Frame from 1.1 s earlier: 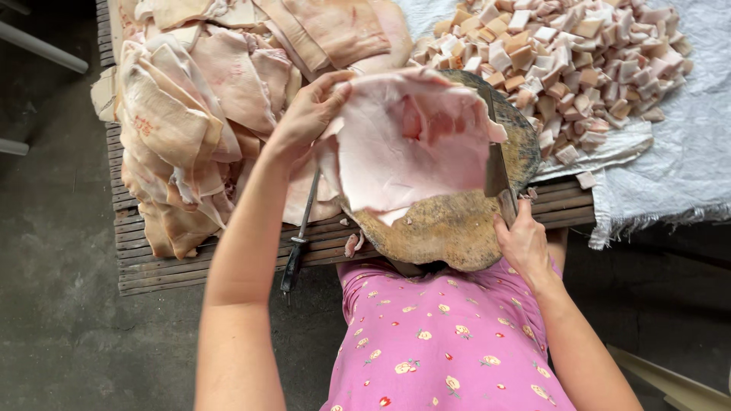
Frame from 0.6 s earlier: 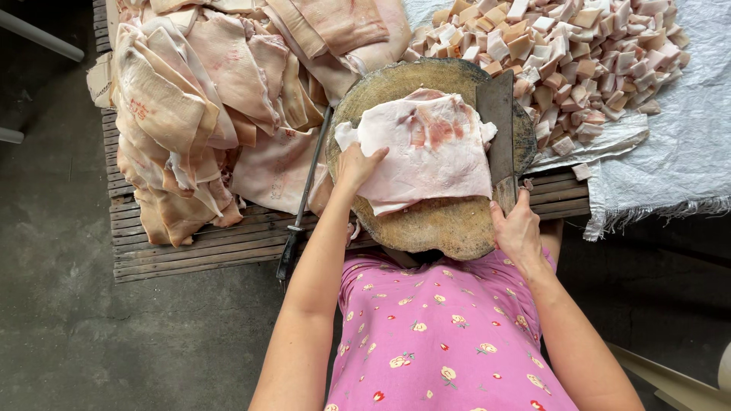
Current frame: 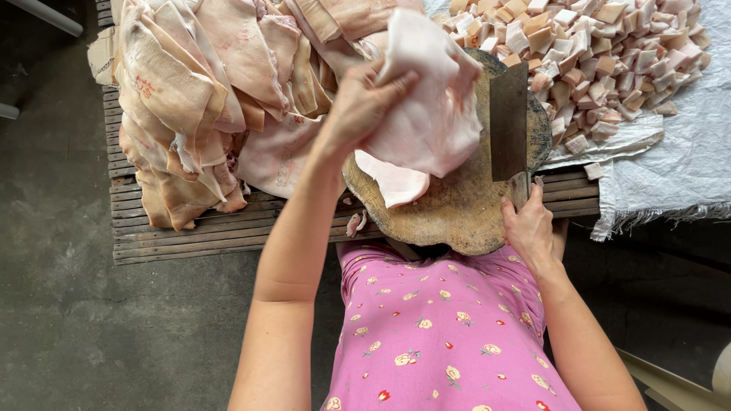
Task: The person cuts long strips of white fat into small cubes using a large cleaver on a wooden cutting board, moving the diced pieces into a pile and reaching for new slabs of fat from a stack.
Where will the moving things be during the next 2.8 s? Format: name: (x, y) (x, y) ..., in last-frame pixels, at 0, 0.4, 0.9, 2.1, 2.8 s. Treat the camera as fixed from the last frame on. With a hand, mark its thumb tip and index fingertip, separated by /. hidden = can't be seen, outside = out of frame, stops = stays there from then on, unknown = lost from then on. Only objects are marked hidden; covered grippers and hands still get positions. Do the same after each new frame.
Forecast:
squarish slab of pork fat: (420, 97) (278, 89) (272, 146) stops
white fat slab with two red patches: (396, 179) (396, 179) (396, 179) (420, 143) (431, 135)
left hand: (412, 78)/(414, 62) (252, 101)/(247, 88) (336, 195)/(322, 159) (377, 155)/(370, 169) (403, 172)/(386, 151)

